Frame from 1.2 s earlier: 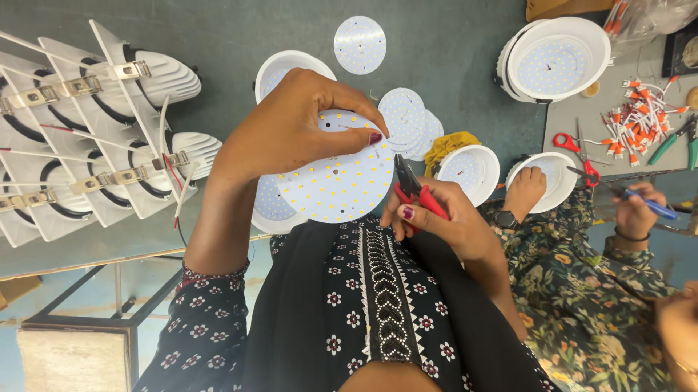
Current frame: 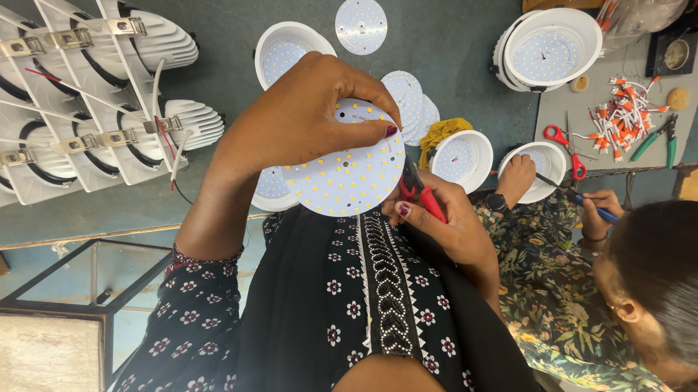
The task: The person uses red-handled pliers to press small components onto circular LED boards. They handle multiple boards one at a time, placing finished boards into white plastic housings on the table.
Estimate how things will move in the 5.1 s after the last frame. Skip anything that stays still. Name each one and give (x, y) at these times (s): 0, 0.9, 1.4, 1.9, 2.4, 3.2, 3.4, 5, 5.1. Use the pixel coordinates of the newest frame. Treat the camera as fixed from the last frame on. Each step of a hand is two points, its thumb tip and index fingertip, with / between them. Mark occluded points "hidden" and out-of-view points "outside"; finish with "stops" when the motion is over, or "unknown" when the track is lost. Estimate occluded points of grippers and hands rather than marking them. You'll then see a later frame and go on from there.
red-handled pliers: (418, 189) (420, 197) (420, 198) (419, 199) (418, 198) (419, 193) (418, 194) (469, 177) (473, 181)
round white LED board: (344, 158) (339, 171) (338, 174) (335, 176) (336, 175) (334, 172) (335, 172) hidden (361, 34)
right hand: (403, 209)/(392, 200) (405, 215)/(390, 205) (405, 216)/(392, 210) (403, 216)/(392, 217) (402, 212)/(394, 213) (400, 202)/(403, 205) (399, 205)/(402, 215) (450, 172)/(441, 166) (456, 172)/(447, 166)

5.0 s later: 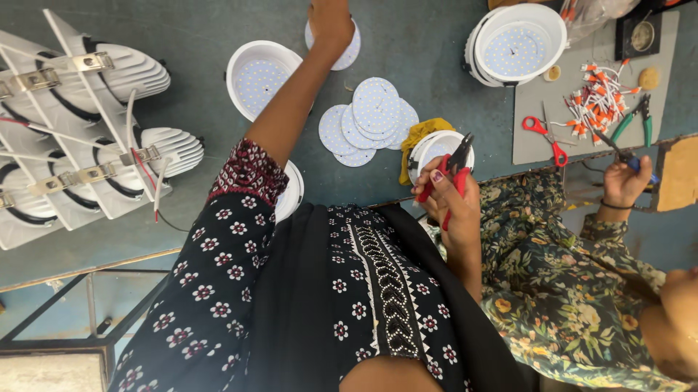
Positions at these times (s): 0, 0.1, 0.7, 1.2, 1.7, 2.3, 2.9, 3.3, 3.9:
red-handled pliers: (453, 174) (457, 177) (440, 166) (393, 187) (399, 206) (427, 181) (416, 176) (418, 178) (412, 156)
round white LED board: (375, 105) (375, 105) (378, 106) (358, 177) (353, 218) (332, 213) (337, 212) (354, 188) (343, 209)
right hand: (433, 170)/(425, 165) (438, 171)/(430, 165) (426, 166)/(421, 163) (382, 198)/(385, 205) (391, 217)/(389, 225) (395, 194)/(389, 185) (389, 179)/(392, 175) (399, 176)/(397, 158) (388, 177)/(390, 170)

